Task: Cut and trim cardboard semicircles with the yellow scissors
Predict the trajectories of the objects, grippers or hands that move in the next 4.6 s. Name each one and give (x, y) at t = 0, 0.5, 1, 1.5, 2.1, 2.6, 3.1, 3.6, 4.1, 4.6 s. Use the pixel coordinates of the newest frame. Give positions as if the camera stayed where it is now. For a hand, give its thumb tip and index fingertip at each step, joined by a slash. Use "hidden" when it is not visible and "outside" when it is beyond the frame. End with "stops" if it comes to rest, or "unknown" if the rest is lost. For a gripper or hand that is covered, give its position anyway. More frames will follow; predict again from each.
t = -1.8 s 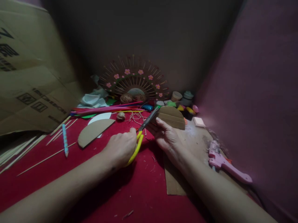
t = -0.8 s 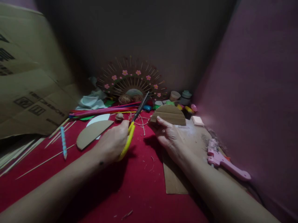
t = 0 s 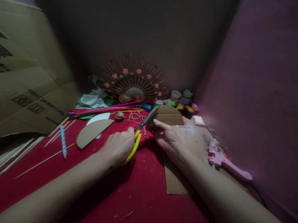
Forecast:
left hand: (132, 142)/(131, 139) (130, 145)/(131, 140) (134, 147)/(134, 142) (131, 147)/(133, 140) (131, 147)/(133, 143) (135, 145)/(133, 141) (133, 149)/(134, 143) (135, 142)/(133, 140) (133, 146)/(133, 140) (132, 149)/(133, 142)
right hand: (154, 121)/(155, 118) (153, 122)/(155, 118) (160, 116)/(163, 113) (157, 118)/(159, 114) (161, 115)/(162, 114) (158, 117)/(160, 114) stops

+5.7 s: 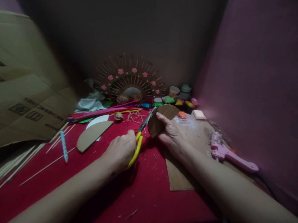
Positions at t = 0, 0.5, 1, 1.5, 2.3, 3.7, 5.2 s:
brown cardboard semicircle: (162, 118) (162, 118) (160, 120) (160, 120) (158, 121) (158, 122) (156, 123)

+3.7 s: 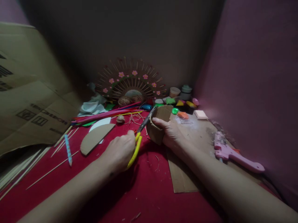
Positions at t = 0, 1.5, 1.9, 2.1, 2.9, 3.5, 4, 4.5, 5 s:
brown cardboard semicircle: (159, 123) (157, 125) (157, 127) (157, 127) (156, 128) stops

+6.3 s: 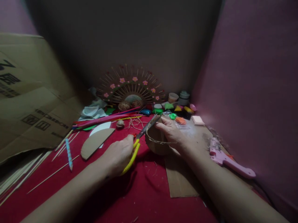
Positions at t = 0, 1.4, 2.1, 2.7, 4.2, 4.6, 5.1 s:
yellow-handled scissors: (137, 141) (137, 141) (137, 141) (138, 141) (129, 132) (131, 133) (134, 139)
brown cardboard semicircle: (156, 136) (156, 136) (157, 135) (155, 138) (149, 142) (152, 140) (153, 139)
left hand: (134, 152)/(133, 147) (133, 155)/(133, 149) (131, 155)/(132, 149) (132, 155)/(133, 148) (142, 141)/(137, 137) (131, 141)/(129, 142) (131, 147)/(129, 147)
right hand: (155, 124)/(153, 123) (154, 125)/(160, 130) (155, 126)/(159, 131) (153, 128)/(148, 131) (150, 127)/(149, 131) (151, 128)/(151, 132) (152, 128)/(158, 133)

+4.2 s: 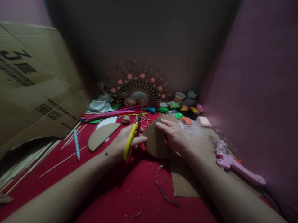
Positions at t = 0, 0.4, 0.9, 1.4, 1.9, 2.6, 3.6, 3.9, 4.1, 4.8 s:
yellow-handled scissors: (136, 127) (137, 129) (140, 135) (140, 136) (138, 136) (138, 135) (138, 135) (136, 127) (137, 128) (137, 130)
left hand: (148, 137)/(143, 133) (137, 136)/(135, 138) (136, 142)/(134, 143) (134, 144)/(133, 143) (136, 141)/(132, 144) (134, 143)/(131, 144) (133, 140)/(130, 144) (138, 136)/(133, 141) (146, 139)/(140, 143) (145, 139)/(141, 138)
right hand: (157, 123)/(155, 127) (158, 124)/(158, 128) (159, 125)/(165, 130) (160, 125)/(161, 130) (159, 127)/(160, 132) (158, 127)/(159, 132) (156, 127)/(161, 133) (157, 126)/(156, 129) (157, 125)/(154, 127) (154, 131)/(150, 129)

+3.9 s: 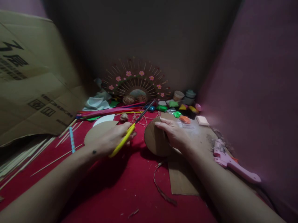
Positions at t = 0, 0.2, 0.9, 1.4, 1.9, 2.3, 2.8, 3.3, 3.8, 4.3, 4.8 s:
yellow-handled scissors: (134, 125) (135, 126) (135, 128) (134, 132) (135, 133) (135, 133) (135, 132) (134, 133) (131, 121) (130, 121) (135, 129)
brown cardboard semicircle: (156, 136) (155, 137) (153, 138) (156, 136) (156, 136) (156, 136) (156, 137) (155, 137) (155, 137) (151, 140) (158, 132)
left hand: (135, 134)/(131, 139) (144, 137)/(138, 141) (143, 137)/(139, 136) (131, 137)/(127, 139) (128, 140)/(128, 141) (128, 140)/(128, 140) (128, 138)/(128, 139) (127, 138)/(126, 141) (140, 131)/(135, 135) (145, 133)/(140, 128) (134, 134)/(132, 135)
right hand: (156, 124)/(155, 127) (155, 123)/(153, 125) (152, 129)/(149, 127) (154, 129)/(153, 128) (154, 130)/(151, 129) (154, 130)/(154, 130) (154, 131)/(151, 129) (153, 131)/(151, 131) (154, 128)/(151, 127) (150, 136)/(146, 129) (156, 128)/(156, 122)

